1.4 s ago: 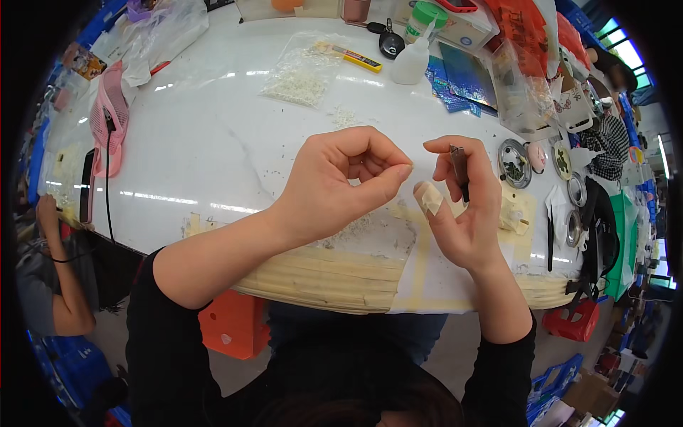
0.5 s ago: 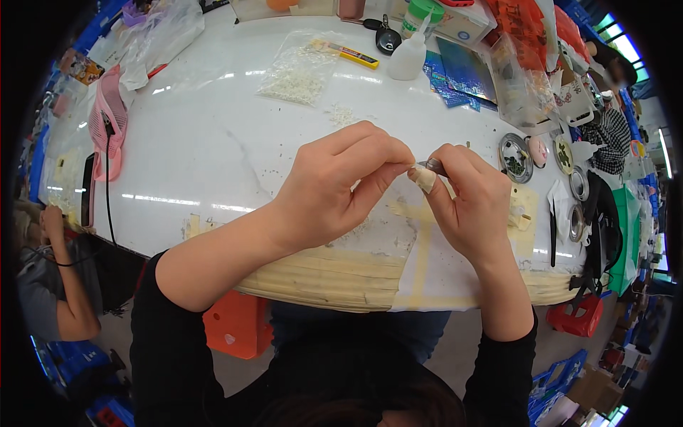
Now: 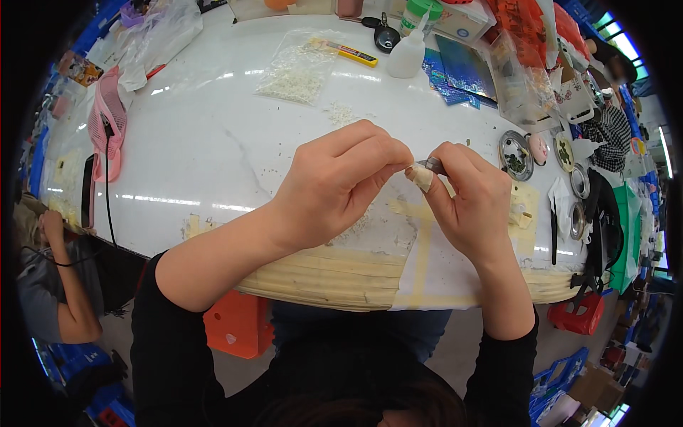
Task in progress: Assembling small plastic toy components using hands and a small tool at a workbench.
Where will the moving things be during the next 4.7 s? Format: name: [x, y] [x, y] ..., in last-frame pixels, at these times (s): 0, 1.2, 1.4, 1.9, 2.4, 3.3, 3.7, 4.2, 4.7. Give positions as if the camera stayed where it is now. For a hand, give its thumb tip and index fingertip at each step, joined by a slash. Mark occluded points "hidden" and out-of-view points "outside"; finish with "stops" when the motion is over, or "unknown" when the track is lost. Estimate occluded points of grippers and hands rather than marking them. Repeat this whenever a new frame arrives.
small metal blade: [433, 165] [433, 165] [431, 164] [437, 162] [433, 165] [436, 165] [435, 167] [451, 177] [459, 177]
tiny white plastic piece: [414, 163] [406, 153] [405, 151] [414, 159] [414, 164] [415, 165] [415, 166] [404, 148] [406, 157]
right hand: [413, 172]/[439, 173] [414, 175]/[437, 175] [415, 173]/[434, 169] [415, 172]/[440, 170] [417, 173]/[437, 172] [418, 176]/[440, 171] [420, 175]/[438, 172] [425, 183]/[420, 154] [441, 178]/[419, 149]

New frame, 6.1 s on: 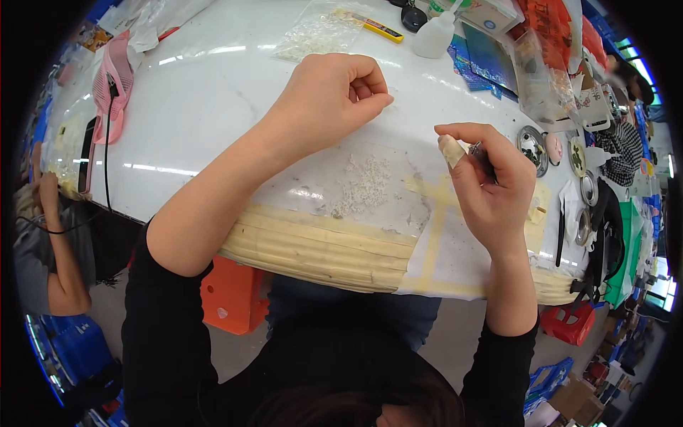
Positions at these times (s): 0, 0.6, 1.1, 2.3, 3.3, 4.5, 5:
small metal blade: [480, 156] [476, 154] [483, 160] [505, 110] [493, 136] [466, 155] [475, 163]
left hand: [386, 101]/[377, 99] [397, 194]/[398, 184] [433, 132]/[428, 153] [232, 242]/[240, 218] [319, 321]/[313, 318] [414, 134]/[417, 84] [417, 139]/[421, 122]
right hand: [449, 144]/[443, 130] [454, 154]/[443, 133] [452, 155]/[443, 138] [476, 108]/[471, 92] [455, 117]/[462, 130] [448, 158]/[433, 132] [447, 161]/[441, 142]

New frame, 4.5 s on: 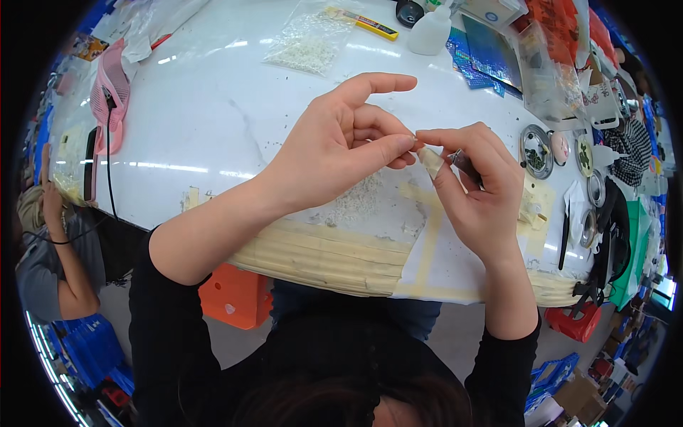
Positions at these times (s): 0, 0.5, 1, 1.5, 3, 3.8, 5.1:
small metal blade: [463, 163] [472, 172] [474, 159] [459, 150] [441, 157] [442, 157] [455, 185]
tiny white plastic piece: [415, 138] [422, 147] [427, 137] [422, 135] [426, 153] [426, 155] [418, 130]
left hand: [406, 143]/[412, 87] [410, 148]/[416, 127] [399, 147]/[419, 135] [403, 146]/[415, 131] [399, 155]/[425, 145] [398, 155]/[424, 145] [402, 132]/[420, 137]
right hand: [444, 165]/[428, 139] [442, 169]/[435, 150] [430, 158]/[431, 148] [425, 173]/[432, 142] [428, 166]/[448, 168] [420, 167]/[448, 168] [448, 173]/[426, 132]

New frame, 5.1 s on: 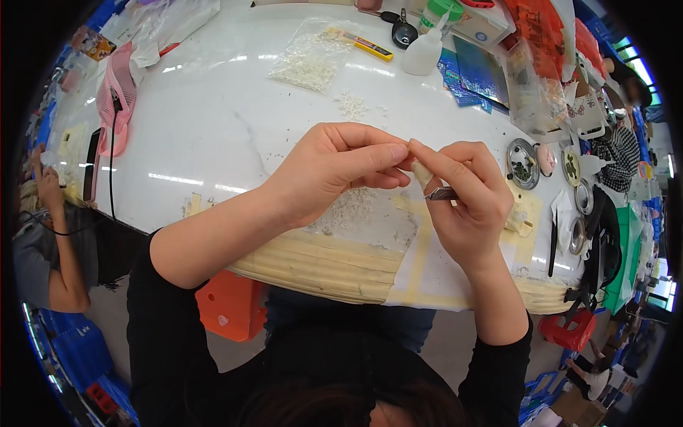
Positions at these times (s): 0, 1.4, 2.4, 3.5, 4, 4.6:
small metal blade: [443, 194] [431, 164] [428, 166] [441, 161] stops
tiny white plastic piece: [409, 144] [414, 161] [413, 162] hidden hidden hidden
left hand: [394, 146]/[410, 151] [395, 168]/[406, 159] [391, 170]/[405, 158] [375, 179]/[371, 169] [381, 169]/[370, 161] [399, 154]/[389, 164]
right hand: [436, 184]/[416, 145] [406, 175]/[432, 173] [408, 177]/[430, 181] [417, 164]/[444, 180] [418, 167]/[442, 178] [420, 171]/[436, 172]

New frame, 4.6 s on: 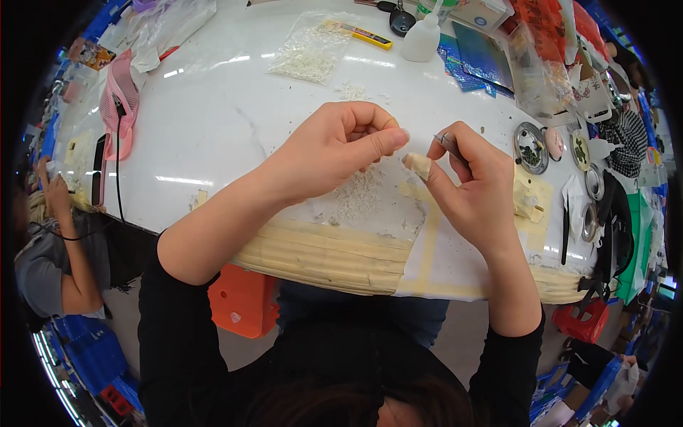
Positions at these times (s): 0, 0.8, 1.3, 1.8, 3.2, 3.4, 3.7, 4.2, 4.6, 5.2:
small metal blade: [448, 143] [461, 162] [467, 165] [465, 163] [438, 155] [438, 155] [433, 161] [435, 154] [442, 153] [459, 172]
tiny white plastic piece: hidden [416, 149] [416, 146] [415, 140] [420, 152] [419, 153] [418, 149] [418, 153] [411, 135] hidden
left hand: [402, 140]/[393, 151] [407, 141]/[408, 161] [407, 142]/[407, 158] [401, 153]/[407, 143] [392, 148]/[411, 142] [393, 150]/[412, 144] [392, 147]/[408, 141] [392, 148]/[410, 143] [402, 140]/[405, 142] [403, 149]/[409, 155]
right hand: [425, 157]/[442, 158] [421, 166]/[426, 150] [434, 164]/[427, 147] [432, 164]/[428, 144] [427, 164]/[439, 165] [428, 164]/[439, 167] [421, 168]/[438, 170] [422, 164]/[441, 166] [423, 164]/[438, 161] [443, 166]/[417, 140]

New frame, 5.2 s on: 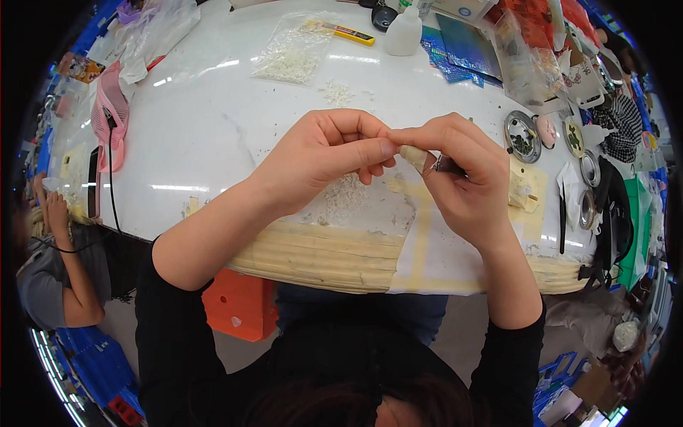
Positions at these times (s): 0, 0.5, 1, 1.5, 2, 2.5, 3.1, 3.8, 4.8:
small metal blade: [446, 164] [460, 173] [443, 164] [437, 145] [419, 141] stops
left hand: [387, 145]/[394, 150] [380, 153]/[387, 155] [385, 146]/[388, 141] [380, 145]/[388, 135] [377, 143]/[386, 137] [375, 141]/[385, 137] [376, 143]/[383, 139] [386, 142]/[383, 148] [376, 144]/[384, 141]
right hand: [430, 160]/[401, 134] [428, 171]/[407, 151] [417, 161]/[412, 140] [411, 160]/[414, 138] [406, 152]/[428, 150] stops

